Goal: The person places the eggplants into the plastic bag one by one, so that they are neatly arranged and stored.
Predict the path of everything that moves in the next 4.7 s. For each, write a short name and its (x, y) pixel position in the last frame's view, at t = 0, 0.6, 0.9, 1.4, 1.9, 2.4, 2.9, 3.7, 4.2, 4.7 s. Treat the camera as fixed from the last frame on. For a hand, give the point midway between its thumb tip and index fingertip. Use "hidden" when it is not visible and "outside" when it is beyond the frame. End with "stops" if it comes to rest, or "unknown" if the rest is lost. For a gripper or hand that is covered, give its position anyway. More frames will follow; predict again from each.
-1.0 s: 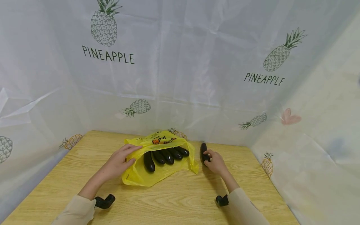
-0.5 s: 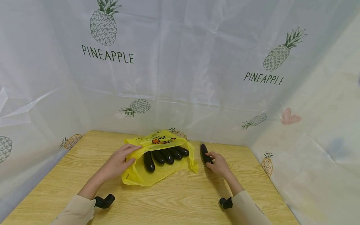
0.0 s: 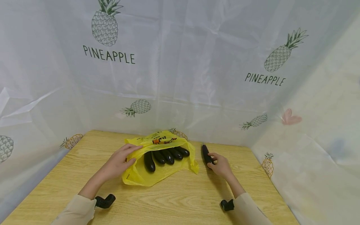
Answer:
dark purple eggplant: (206, 156) (208, 154) (205, 155) (195, 159) (184, 164) (175, 166) (164, 166) (151, 164) (147, 165) (145, 165)
right hand: (210, 161) (212, 160) (209, 161) (199, 166) (189, 172) (180, 174) (169, 175) (151, 170) (147, 170) (145, 169)

